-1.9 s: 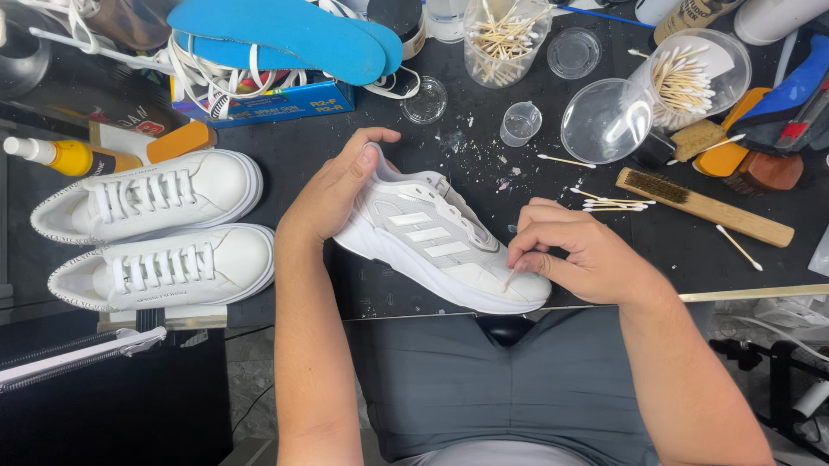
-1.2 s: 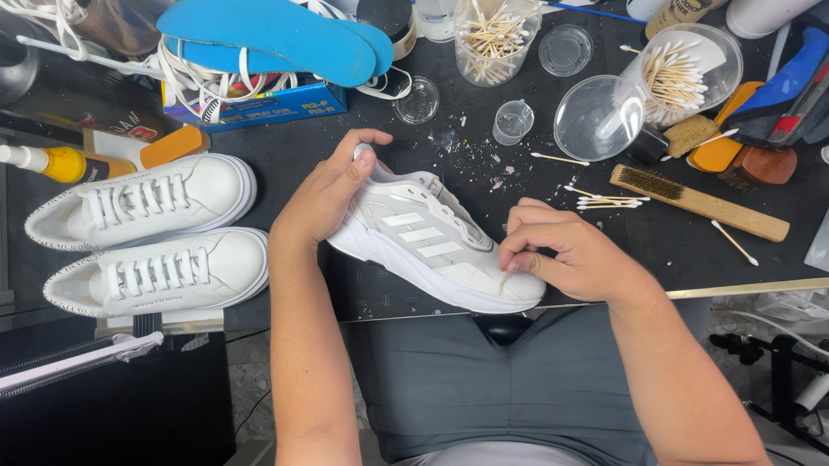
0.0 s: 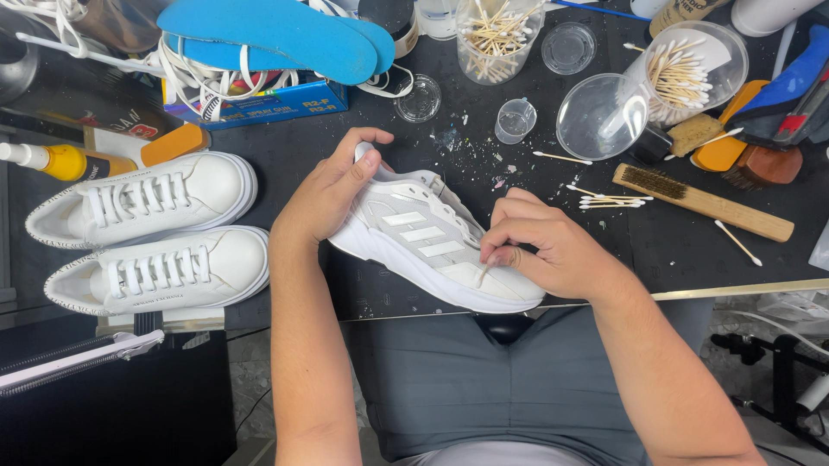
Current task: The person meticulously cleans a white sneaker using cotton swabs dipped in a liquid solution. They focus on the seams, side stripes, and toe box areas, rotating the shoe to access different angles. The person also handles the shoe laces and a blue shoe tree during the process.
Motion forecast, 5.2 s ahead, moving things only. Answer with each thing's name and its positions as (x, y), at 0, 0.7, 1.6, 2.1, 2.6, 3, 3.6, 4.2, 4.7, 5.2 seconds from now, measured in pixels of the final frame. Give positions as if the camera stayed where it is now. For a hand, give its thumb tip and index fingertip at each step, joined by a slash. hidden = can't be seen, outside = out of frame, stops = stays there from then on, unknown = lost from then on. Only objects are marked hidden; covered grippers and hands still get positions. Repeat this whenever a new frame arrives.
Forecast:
white mesh sneaker with side stripes: (433, 242) (410, 271) (408, 261) (409, 260) (403, 262) (407, 258) (392, 263) (394, 253) (396, 243) (397, 243)
wooden cotton swab: (486, 269) (593, 219) hidden hidden hidden hidden hidden hidden hidden hidden
wooden cotton swab: hidden hidden hidden hidden hidden (559, 125) (533, 135) (561, 192) (507, 246) (505, 232)
left hand: (376, 151)/(389, 140) (306, 254)/(309, 239) (305, 289)/(325, 224) (293, 291)/(266, 244) (417, 313)/(403, 285) (420, 286)/(416, 270) (413, 286)/(405, 274) (415, 267)/(404, 263) (418, 247)/(403, 244) (418, 251)/(406, 248)
right hand: (488, 263)/(482, 257) (594, 221)/(591, 207) (564, 39)/(561, 7) (696, 104)/(693, 72) (705, 74)/(718, 69) (568, 128)/(575, 121) (539, 128)/(546, 128) (577, 196)/(577, 193) (510, 257)/(509, 244) (511, 243)/(511, 233)

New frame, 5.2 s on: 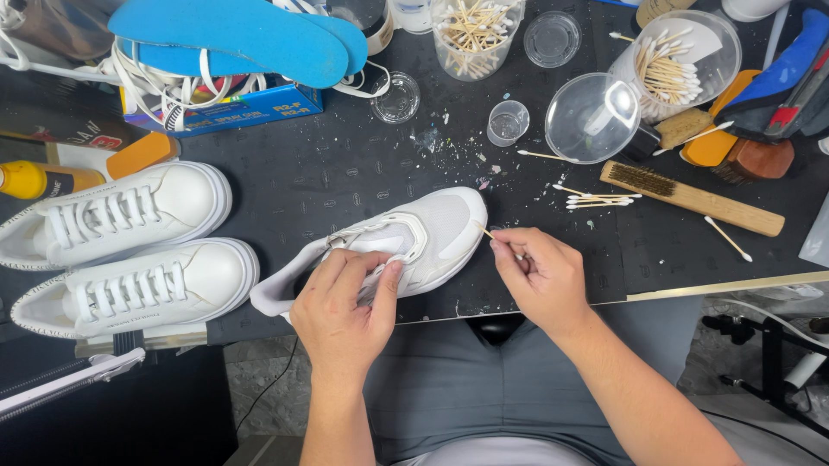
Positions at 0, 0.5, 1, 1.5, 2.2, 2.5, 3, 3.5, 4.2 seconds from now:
wooden cotton swab: (490, 234) (491, 240) (480, 259) (491, 237) (485, 263) (487, 261) (489, 266) (507, 247) (574, 183)
right hand: (496, 245)/(495, 236) (491, 246)/(495, 240) (481, 262)/(481, 252) (496, 247)/(497, 240) (482, 263)/(483, 256) (484, 260)/(484, 255) (482, 265)/(486, 258) (506, 251)/(506, 245) (570, 187)/(586, 172)

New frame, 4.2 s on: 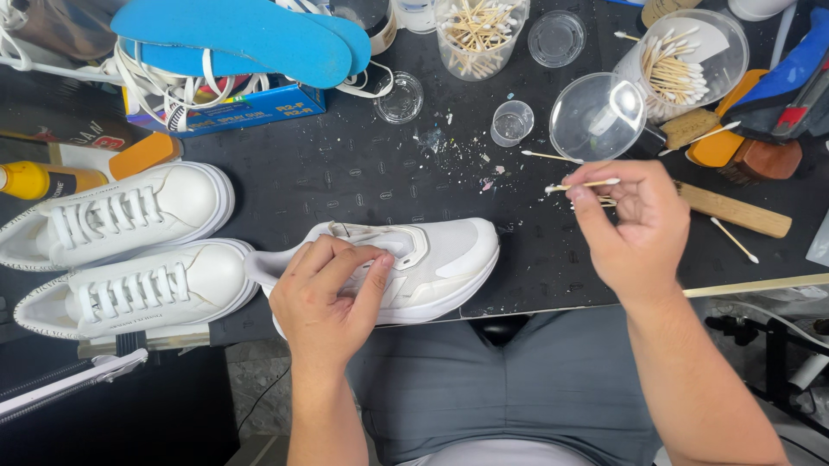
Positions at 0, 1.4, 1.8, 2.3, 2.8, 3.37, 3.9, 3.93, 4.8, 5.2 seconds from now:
white mesh sneaker with side stripes: (378, 269) (379, 261) (386, 257) (386, 258) (386, 257) (387, 256) (387, 258) (387, 258) (396, 276) (393, 278)
wooden cotton swab: (582, 185) (527, 243) (508, 247) (506, 250) (505, 252) (509, 247) (514, 251) (516, 246) (528, 110) (516, 122)
left hand: (390, 256)/(379, 251) (395, 257)/(383, 257) (405, 252)/(394, 254) (405, 254)/(394, 254) (406, 255)/(395, 255) (406, 254)/(395, 254) (410, 256)/(397, 255) (410, 258)/(398, 257) (433, 314)/(409, 288) (466, 305)/(449, 206)
right hand: (578, 189)/(595, 174) (535, 252)/(542, 242) (514, 251)/(513, 243) (511, 254)/(510, 248) (514, 256)/(510, 250) (517, 247)/(515, 242) (513, 253)/(515, 248) (516, 249)/(517, 243) (527, 112)/(528, 108) (527, 116)/(524, 114)

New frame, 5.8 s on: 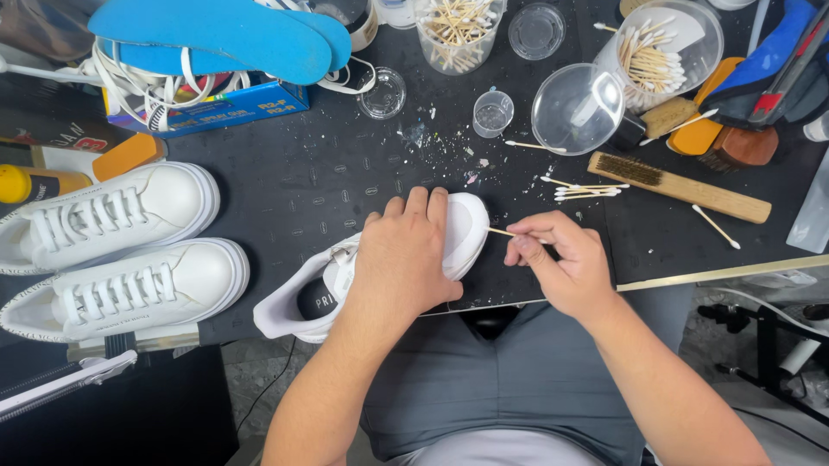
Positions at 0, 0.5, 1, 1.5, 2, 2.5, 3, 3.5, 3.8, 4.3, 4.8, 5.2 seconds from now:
wooden cotton swab: (506, 233) (500, 245) (502, 237) (504, 249) (500, 254) (493, 259) (497, 258) (490, 258) (494, 253) (493, 266) (543, 212) (543, 211)
left hand: (444, 288)/(434, 194) (448, 291)/(438, 195) (446, 289)/(436, 195) (447, 289)/(437, 196) (445, 288)/(439, 199) (449, 288)/(441, 196) (448, 286)/(442, 194) (447, 287)/(441, 196) (446, 287)/(441, 196) (448, 286)/(443, 196) (460, 294)/(447, 180) (455, 321)/(455, 217)
right hand: (516, 236)/(511, 226) (501, 249)/(501, 241) (503, 244)/(500, 233) (502, 245)/(499, 234) (498, 248)/(495, 239) (497, 255)/(497, 244) (495, 257)/(495, 248) (491, 260)/(497, 258) (494, 260)/(498, 258) (493, 263)/(496, 261) (530, 236)/(529, 233) (515, 261)/(524, 233)

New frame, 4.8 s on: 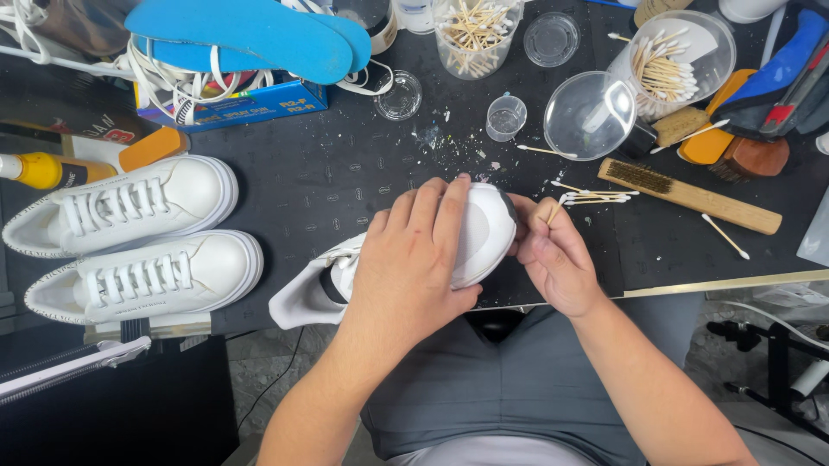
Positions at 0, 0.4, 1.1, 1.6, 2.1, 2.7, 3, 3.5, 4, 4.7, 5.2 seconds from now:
white mesh sneaker with side stripes: (395, 259) (396, 265) (391, 261) (387, 260) (388, 265) (405, 261) (405, 261) (394, 267) (402, 267) (410, 259) (412, 253)
wooden cotton swab: (553, 212) (553, 211) (553, 211) (546, 209) (543, 213) (567, 206) (584, 146) hidden hidden hidden hidden
wooden cotton swab: hidden hidden hidden hidden hidden hidden hidden hidden (593, 206) (592, 202) (573, 161)
left hand: (468, 290)/(461, 176) (463, 315)/(468, 211) (344, 256)/(331, 267) (335, 248)/(320, 271) (337, 272)/(328, 290) (388, 286)/(373, 301) (395, 285)/(380, 300) (405, 295)/(377, 296) (430, 309)/(417, 281) (463, 304)/(459, 252) (464, 302)/(466, 240)
right hand: (540, 235)/(538, 233) (524, 259)/(534, 232) (518, 255)/(534, 232) (510, 252)/(529, 235) (506, 258)/(529, 237) (562, 215)/(555, 228) (585, 160)/(579, 165) (586, 3)/outside (612, 206)/(613, 199) (605, 206)/(609, 201) (583, 174)/(586, 167)

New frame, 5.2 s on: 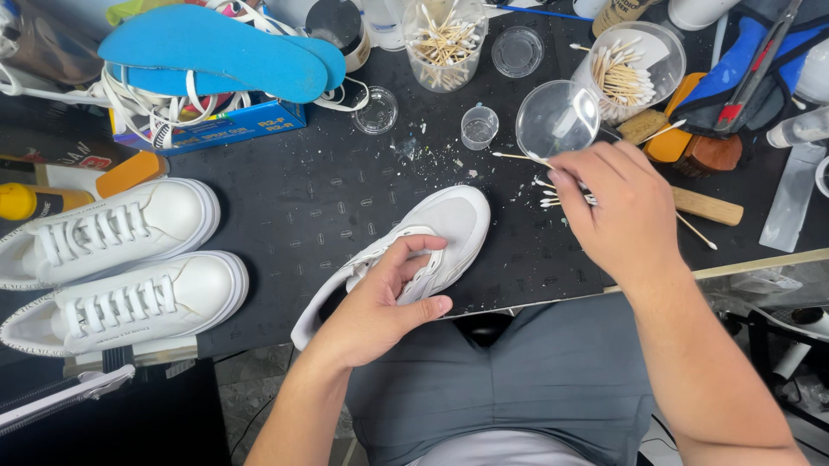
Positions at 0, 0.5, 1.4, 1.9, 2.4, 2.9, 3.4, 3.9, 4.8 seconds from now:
wooden cotton swab: (545, 163) (480, 118) (500, 229) (491, 252) (495, 251) (491, 241) (491, 238) (485, 243) (492, 229)
left hand: (451, 308)/(449, 247) (446, 302)/(416, 283) (441, 313)/(443, 242) (440, 312)/(448, 220) (439, 310)/(453, 232) (441, 318)/(447, 214) (446, 319)/(452, 220) (450, 319)/(452, 221) (452, 319)/(454, 245)
right hand: (556, 176)/(558, 169) (493, 127)/(497, 128) (511, 233)/(509, 224) (494, 260)/(490, 248) (494, 255)/(492, 244) (499, 246)/(497, 237) (496, 243)/(495, 234) (489, 250)/(486, 237) (498, 232)/(496, 223)

